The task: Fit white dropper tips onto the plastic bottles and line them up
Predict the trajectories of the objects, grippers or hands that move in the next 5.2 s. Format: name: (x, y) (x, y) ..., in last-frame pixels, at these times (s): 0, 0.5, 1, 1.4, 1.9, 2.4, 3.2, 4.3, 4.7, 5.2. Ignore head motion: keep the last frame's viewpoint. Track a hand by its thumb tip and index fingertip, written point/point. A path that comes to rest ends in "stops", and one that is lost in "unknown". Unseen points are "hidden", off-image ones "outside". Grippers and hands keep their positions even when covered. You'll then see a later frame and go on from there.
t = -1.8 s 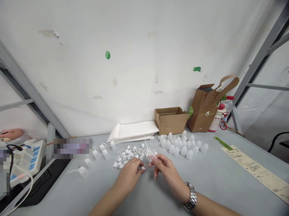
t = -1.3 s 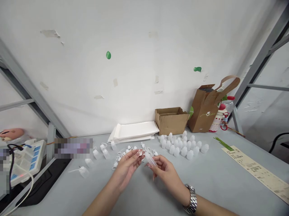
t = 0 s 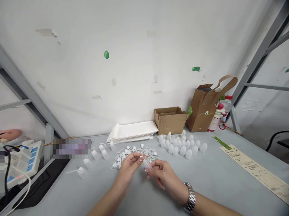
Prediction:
small translucent bottle with white dropper tip: (147, 164) (150, 165) (148, 166) (150, 166) (147, 163) (147, 161) (150, 164) (150, 157) (154, 152) (148, 162)
left hand: (145, 157)/(144, 158) (146, 158)/(145, 158) (145, 156)/(144, 157) (146, 157)/(144, 158) (145, 157)/(143, 157) (143, 155)/(142, 155) (146, 159)/(145, 158) (145, 157)/(144, 162) (142, 155)/(143, 155) (139, 151)/(142, 149)
right hand: (146, 169)/(149, 173) (151, 159)/(148, 173) (148, 161)/(149, 169) (152, 159)/(148, 170) (149, 162)/(149, 169) (148, 163)/(149, 168) (152, 156)/(150, 172) (156, 153)/(153, 165) (159, 150)/(160, 163) (152, 157)/(153, 168)

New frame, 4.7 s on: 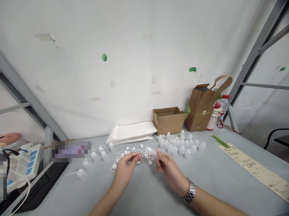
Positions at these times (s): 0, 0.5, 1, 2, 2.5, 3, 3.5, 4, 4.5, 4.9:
small translucent bottle with white dropper tip: (152, 152) (147, 162) (148, 159) (148, 160) (147, 161) (147, 160) (147, 162) (147, 162) (144, 168) (153, 155)
left hand: (141, 155)/(142, 155) (138, 152)/(141, 150) (135, 151)/(138, 149) (137, 153)/(140, 151) (137, 153)/(140, 150) (138, 153)/(140, 150) (138, 155)/(140, 151) (139, 154)/(141, 151) (139, 155)/(142, 152) (137, 153)/(143, 153)
right hand: (158, 150)/(159, 163) (150, 157)/(152, 168) (152, 154)/(155, 166) (151, 157)/(153, 166) (152, 158)/(152, 167) (152, 158)/(151, 166) (152, 160)/(151, 168) (150, 160)/(151, 169) (144, 173)/(144, 174) (154, 160)/(151, 160)

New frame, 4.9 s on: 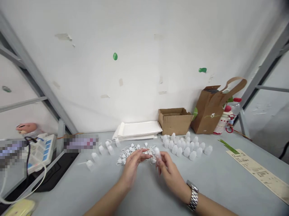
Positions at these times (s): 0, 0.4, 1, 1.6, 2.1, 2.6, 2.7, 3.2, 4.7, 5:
small translucent bottle with white dropper tip: (158, 154) (159, 145) (106, 160) stops
small translucent plastic bottle: (165, 139) (165, 139) (165, 139) (165, 139) (165, 139) (165, 139) (165, 139) (164, 137) (153, 169) (152, 169)
left hand: (142, 150)/(148, 150) (152, 163)/(157, 168) (162, 191)/(159, 185) (163, 196)/(158, 191) (163, 194)/(154, 194) (167, 199)/(157, 197) (168, 199)/(157, 197) (165, 194)/(154, 193) (137, 154)/(139, 149) (137, 155)/(139, 154)
right hand: (158, 158)/(155, 158) (157, 149)/(160, 145) (105, 164)/(107, 163) (114, 155)/(114, 153) (166, 133)/(165, 134) (165, 136)/(168, 135) (165, 136)/(168, 135) (164, 133)/(165, 136) (152, 173)/(150, 171) (151, 173)/(150, 170)

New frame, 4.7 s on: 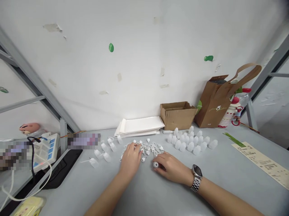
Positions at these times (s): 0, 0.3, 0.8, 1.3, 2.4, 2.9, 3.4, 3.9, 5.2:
small translucent plastic bottle: (156, 164) (156, 165) (155, 167) (155, 167) (157, 159) (156, 160) (154, 157) stops
white dropper tip: hidden hidden hidden hidden (141, 149) (142, 149) (150, 152) stops
left hand: (140, 150)/(142, 145) (140, 151)/(142, 150) (144, 152)/(147, 149) (145, 151)/(146, 149) (142, 149)/(145, 144) (144, 148)/(146, 147) (150, 152)/(151, 152) (151, 155)/(153, 152) (150, 151)/(155, 147)
right hand: (156, 168)/(154, 166) (155, 169)/(154, 166) (155, 171)/(152, 168) (154, 171)/(152, 168) (154, 163)/(155, 161) (154, 165)/(153, 162) (152, 162)/(156, 167) (151, 162)/(154, 168) (153, 160)/(151, 159)

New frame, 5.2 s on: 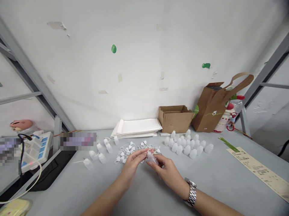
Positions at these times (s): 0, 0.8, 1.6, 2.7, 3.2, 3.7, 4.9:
left hand: (147, 153)/(152, 149) (148, 155)/(154, 152) (146, 157)/(153, 155) (146, 158)/(152, 156) (146, 153)/(152, 155) (146, 151)/(150, 152) (146, 158)/(153, 151)
right hand: (149, 162)/(147, 161) (149, 164)/(148, 165) (147, 163)/(150, 172) (149, 164)/(152, 176) (149, 164)/(152, 172) (149, 159)/(150, 171) (147, 164)/(148, 165)

